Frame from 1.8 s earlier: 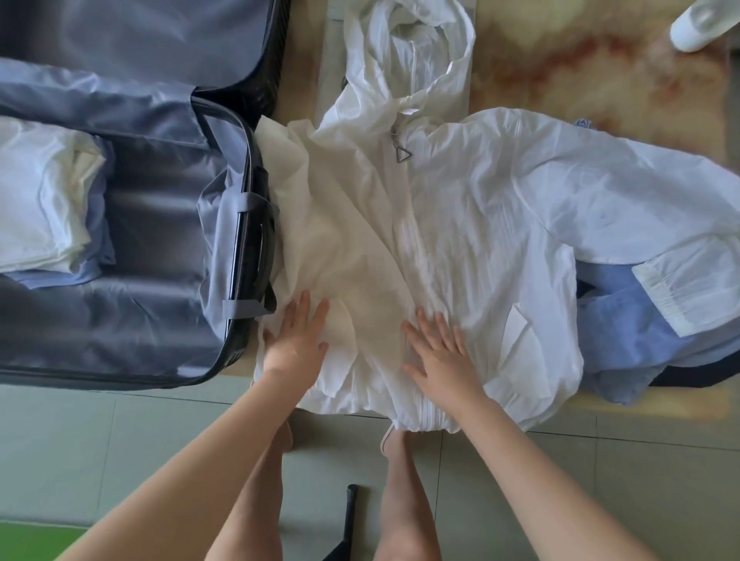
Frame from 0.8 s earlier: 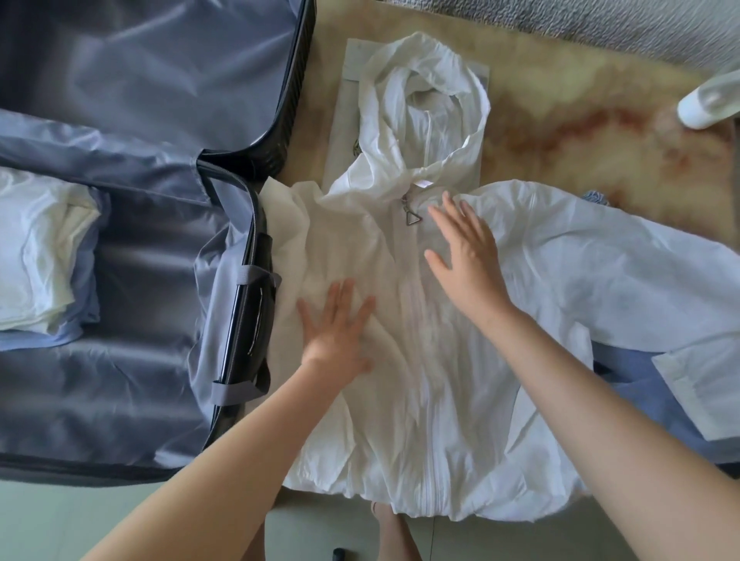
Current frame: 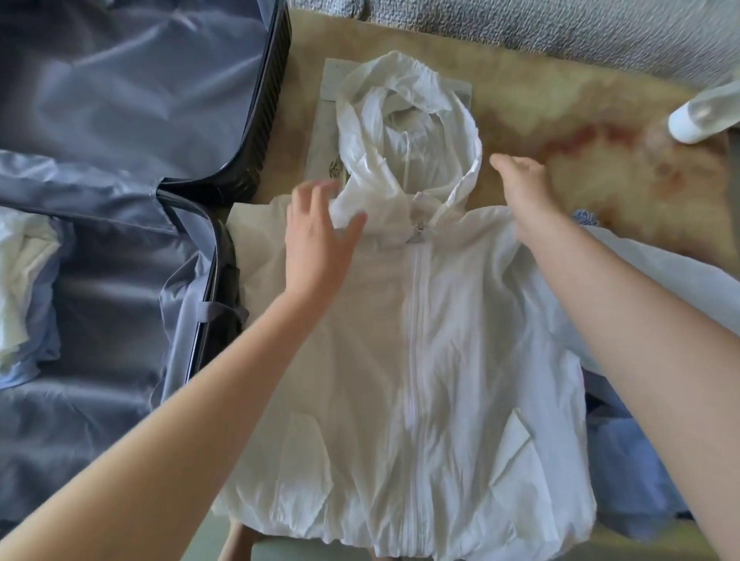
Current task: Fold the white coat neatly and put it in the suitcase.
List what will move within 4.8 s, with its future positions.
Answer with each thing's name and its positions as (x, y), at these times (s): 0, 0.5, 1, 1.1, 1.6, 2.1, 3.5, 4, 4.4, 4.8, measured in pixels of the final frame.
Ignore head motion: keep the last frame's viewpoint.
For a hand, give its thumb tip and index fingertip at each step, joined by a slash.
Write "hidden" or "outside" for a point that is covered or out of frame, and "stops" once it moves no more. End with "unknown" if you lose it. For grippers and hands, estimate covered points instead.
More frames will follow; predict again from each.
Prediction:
white hooded coat: (416, 359) (416, 351) (426, 365) (425, 371) (422, 387) (419, 386) (416, 379) (435, 393) (434, 403) (470, 423)
left hand: (358, 211)/(333, 179) (369, 114)/(356, 132) (351, 362)/(389, 349) (320, 375)/(346, 345) (377, 303)/(378, 282) (326, 357)/(322, 343) (396, 367)/(401, 322) (425, 367)/(422, 326) (557, 378)/(563, 354) (647, 432)/(691, 394)
right hand: (491, 161)/(495, 174) (468, 145)/(468, 134) (499, 381)/(487, 341) (518, 379)/(510, 342) (439, 300)/(439, 293) (486, 383)/(492, 385) (421, 439)/(438, 382) (565, 437)/(577, 408) (679, 472)/outside outside

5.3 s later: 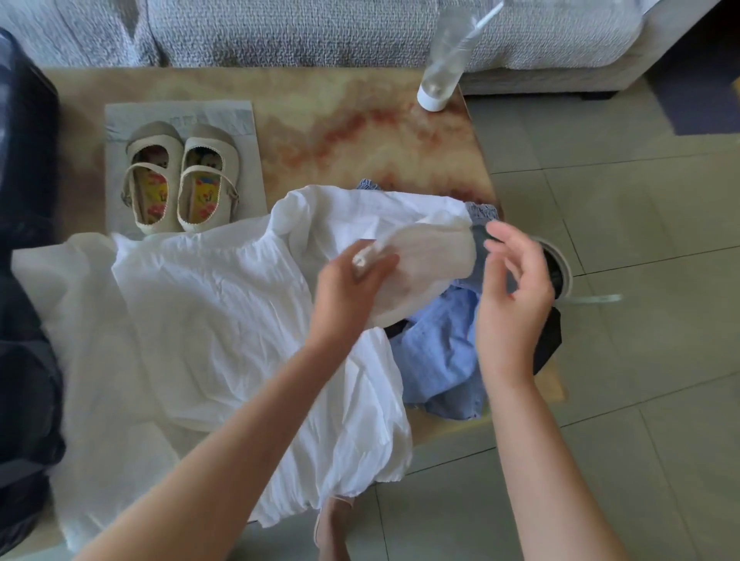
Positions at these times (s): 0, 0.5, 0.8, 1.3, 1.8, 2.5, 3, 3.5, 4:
white hooded coat: (243, 359) (253, 359) (244, 365) (262, 361) (262, 360) (262, 354) (257, 358) (263, 360) (265, 357)
left hand: (397, 256)/(394, 257) (92, 250)/(120, 258) (38, 270)/(36, 289) (173, 331)/(161, 289) (120, 378)/(127, 337) (146, 420)/(144, 380) (95, 371)/(83, 328) (96, 322)/(94, 338) (152, 284)/(158, 265)
right hand: (497, 256)/(490, 227) (323, 282)/(320, 236) (288, 311)/(275, 274) (288, 312)/(294, 274) (183, 383)/(187, 358) (70, 290)/(85, 296) (181, 281)/(188, 293) (209, 296)/(215, 286) (91, 403)/(142, 381)

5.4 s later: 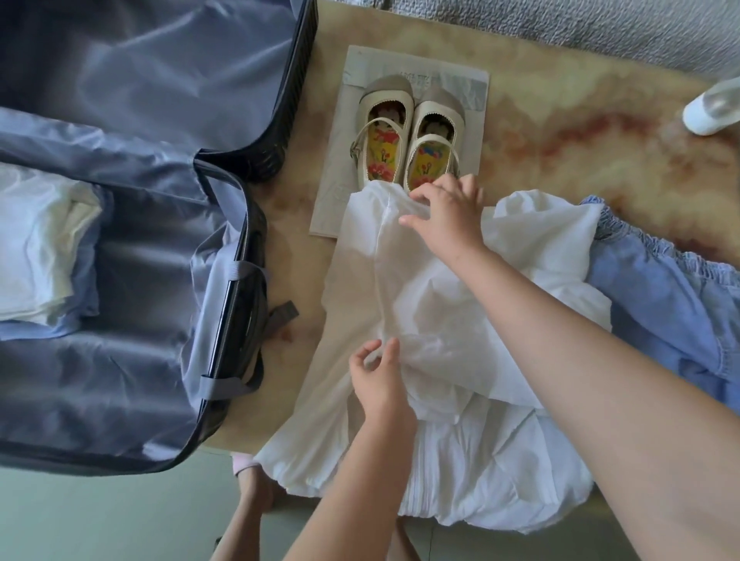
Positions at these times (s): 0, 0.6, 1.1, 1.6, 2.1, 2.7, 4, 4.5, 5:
white hooded coat: (451, 353) (417, 355) (416, 352) (417, 346) (429, 346) (418, 345) (420, 349) (435, 360) (475, 376)
left hand: (399, 341)/(384, 343) (298, 352)/(289, 338) (332, 370)/(341, 323) (357, 331)/(341, 286) (384, 230)/(389, 206) (378, 310)/(372, 262) (328, 199)/(316, 188) (367, 189)/(374, 174) (482, 192)/(491, 175)
right hand: (399, 213)/(411, 194) (306, 151)/(312, 155) (374, 211)/(368, 190) (471, 299)/(491, 291) (535, 271)/(547, 273) (462, 326)/(495, 276) (290, 331)/(322, 309) (296, 354)/(319, 343) (455, 401)/(442, 424)

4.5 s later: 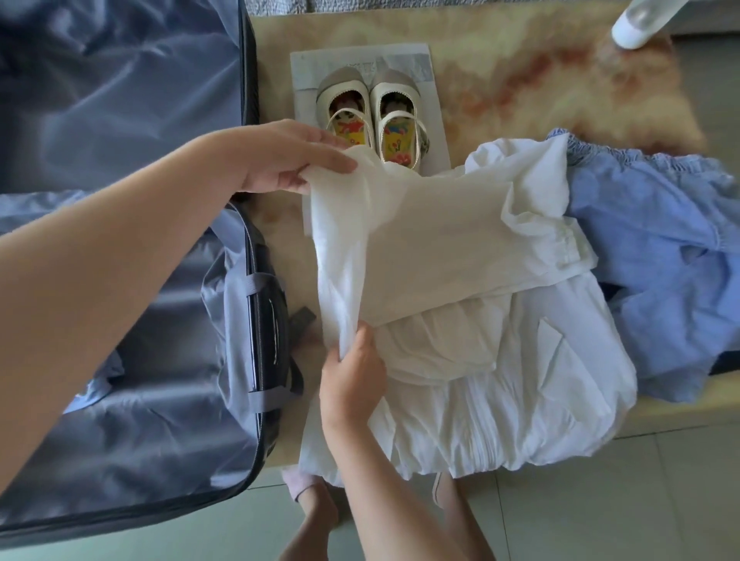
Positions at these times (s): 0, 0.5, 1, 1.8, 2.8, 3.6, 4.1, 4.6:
white hooded coat: (462, 312) (505, 312) (534, 315) (513, 301) (420, 231) (398, 252) (413, 247) (423, 253)
left hand: (356, 169)/(355, 156) (460, 142)/(463, 126) (551, 129)/(555, 116) (437, 233)/(412, 250) (337, 96)/(330, 103) (375, 376)/(349, 365) (441, 432)/(416, 423) (448, 436)/(439, 443)
right hand: (329, 350)/(347, 333) (493, 342)/(489, 365) (618, 282)/(620, 305) (570, 257)/(592, 236) (457, 144)/(475, 151) (454, 371)/(479, 381) (537, 311)/(541, 320) (552, 346)/(583, 362)

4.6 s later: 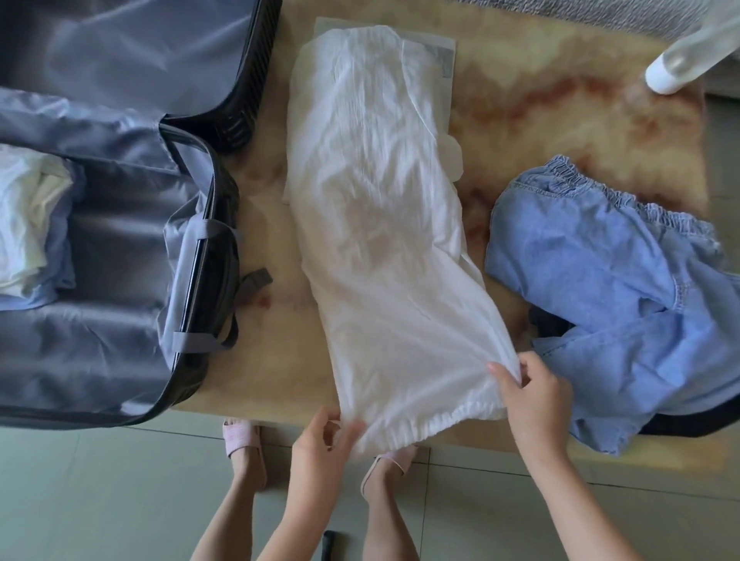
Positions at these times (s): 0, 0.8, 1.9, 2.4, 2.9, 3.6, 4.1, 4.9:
white hooded coat: (387, 243) (387, 240) (379, 245) (368, 199) (366, 163) (373, 156) (370, 155) (367, 153)
left hand: (362, 424)/(351, 428) (338, 349)/(331, 350) (347, 404)/(290, 349) (304, 255)/(248, 214) (292, 226)/(251, 159) (284, 198)/(283, 118) (288, 171)/(260, 123) (284, 156)/(243, 122)
right hand: (489, 365)/(512, 387) (469, 322)/(491, 314) (459, 398)/(486, 338) (462, 246)/(500, 207) (443, 211)/(466, 150) (459, 197)/(450, 161) (424, 160)/(431, 139) (424, 117)/(426, 111)

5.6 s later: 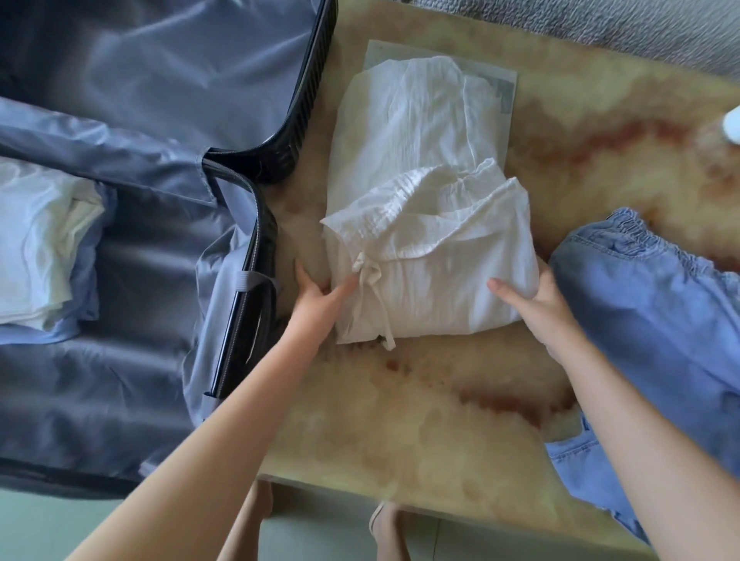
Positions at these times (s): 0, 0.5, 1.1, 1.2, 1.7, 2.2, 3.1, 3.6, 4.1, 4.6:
white hooded coat: (425, 208) (432, 304) (418, 398) (418, 396) (416, 394) (418, 395) (412, 385) (415, 393) (431, 340) (428, 319)
left hand: (359, 268)/(295, 254) (355, 372)/(292, 323) (343, 454)/(363, 388) (348, 448)/(378, 393) (328, 353)/(304, 317) (335, 408)/(300, 354) outside/(361, 470) (328, 527)/(342, 441) (343, 298)/(265, 252) (337, 266)/(267, 215)
right hand: (489, 279)/(517, 250) (509, 396)/(532, 371) (480, 449)/(501, 395) (477, 433)/(477, 403) (455, 402)/(473, 405) (468, 430)/(479, 418) outside/(481, 484) (515, 523)/(493, 490) (536, 315)/(541, 342) (531, 290)/(539, 289)

